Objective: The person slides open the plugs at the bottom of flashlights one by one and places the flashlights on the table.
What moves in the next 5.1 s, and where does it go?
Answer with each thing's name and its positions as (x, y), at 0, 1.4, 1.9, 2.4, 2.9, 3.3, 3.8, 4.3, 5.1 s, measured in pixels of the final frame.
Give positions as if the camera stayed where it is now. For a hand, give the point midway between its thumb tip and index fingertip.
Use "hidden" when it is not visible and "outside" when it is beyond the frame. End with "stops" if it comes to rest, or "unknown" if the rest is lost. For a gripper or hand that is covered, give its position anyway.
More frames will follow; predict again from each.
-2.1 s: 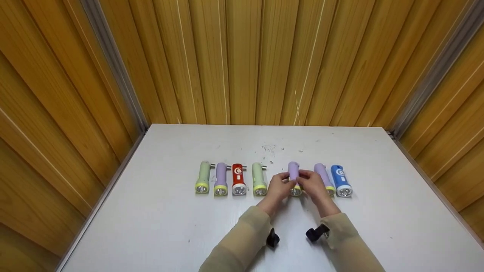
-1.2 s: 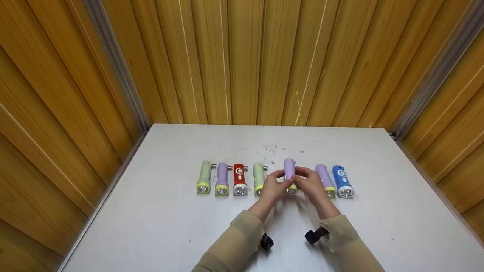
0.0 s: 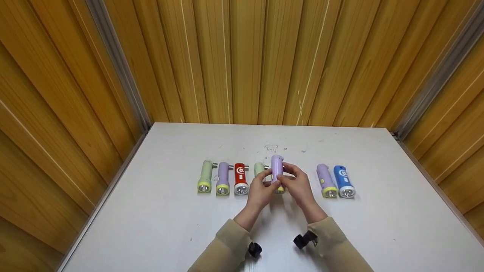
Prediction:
purple flashlight with yellow rim: (278, 175) (278, 174) (278, 174) (279, 174) (275, 175) (271, 178) (266, 182) stops
left hand: (281, 178) (279, 180) (280, 180) (280, 179) (275, 175) (270, 172) stops
right hand: (284, 172) (283, 173) (283, 172) (284, 173) (281, 173) (277, 175) (272, 180) stops

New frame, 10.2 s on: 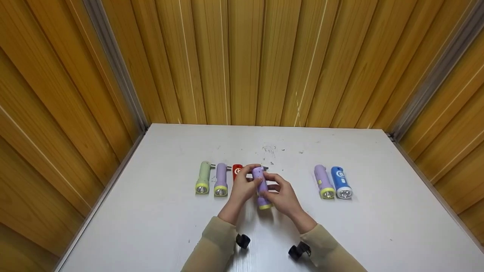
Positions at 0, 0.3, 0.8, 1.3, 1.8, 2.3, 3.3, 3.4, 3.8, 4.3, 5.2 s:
purple flashlight with yellow rim: (261, 188) (261, 188) (261, 188) (261, 188) (262, 186) (266, 182) (263, 180) (262, 178) (260, 177) (260, 178) (272, 174)
left hand: (265, 175) (265, 176) (265, 176) (265, 175) (266, 173) (267, 174) (265, 173) (264, 172) (263, 171) (263, 171) (274, 168)
right hand: (265, 186) (265, 186) (265, 187) (265, 186) (267, 184) (271, 180) (271, 179) (271, 179) (268, 181) (268, 181) (280, 177)

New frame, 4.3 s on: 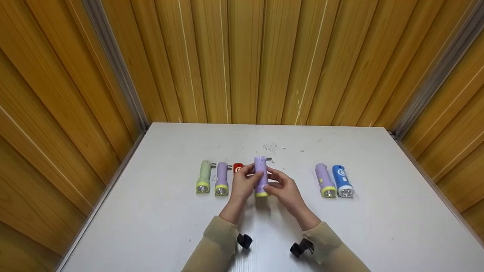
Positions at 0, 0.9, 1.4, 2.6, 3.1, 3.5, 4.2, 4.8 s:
purple flashlight with yellow rim: (261, 177) (273, 172) (279, 172) (281, 176) stops
left hand: (264, 170) (275, 167) (280, 172) (286, 184) (285, 184) (286, 185) (286, 183) (294, 174)
right hand: (269, 180) (281, 175) (287, 175) (289, 179) (288, 180) (288, 180) (291, 180) (302, 173)

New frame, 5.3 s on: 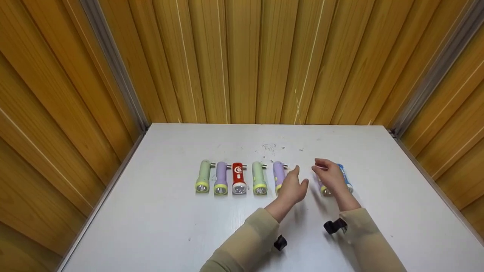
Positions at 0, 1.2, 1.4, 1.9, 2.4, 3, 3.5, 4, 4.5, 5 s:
purple flashlight with yellow rim: (323, 181) (321, 179) (319, 180) (316, 182) (313, 179) (308, 173) (300, 170) (289, 170) (282, 174) (281, 174)
left hand: (306, 175) (319, 184) (319, 185) (320, 191) (315, 185) (311, 178) (303, 176) (291, 176) (285, 181) (283, 181)
right hand: (318, 166) (329, 175) (326, 177) (322, 178) (320, 176) (314, 169) (305, 165) (294, 166) (288, 169) (286, 171)

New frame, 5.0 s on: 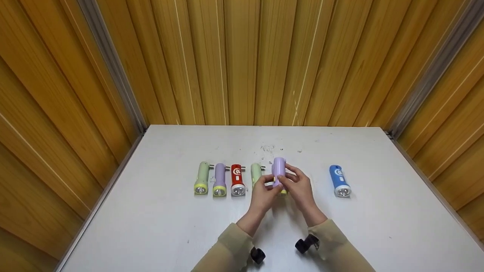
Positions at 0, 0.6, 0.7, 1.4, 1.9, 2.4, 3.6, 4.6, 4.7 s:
purple flashlight with yellow rim: (280, 175) (279, 177) (279, 176) (278, 177) (274, 179) (269, 183) (267, 186) stops
left hand: (282, 183) (282, 185) (282, 185) (277, 179) (271, 175) (268, 171) (269, 174) stops
right hand: (285, 172) (285, 173) (285, 173) (283, 174) (280, 175) (274, 180) stops

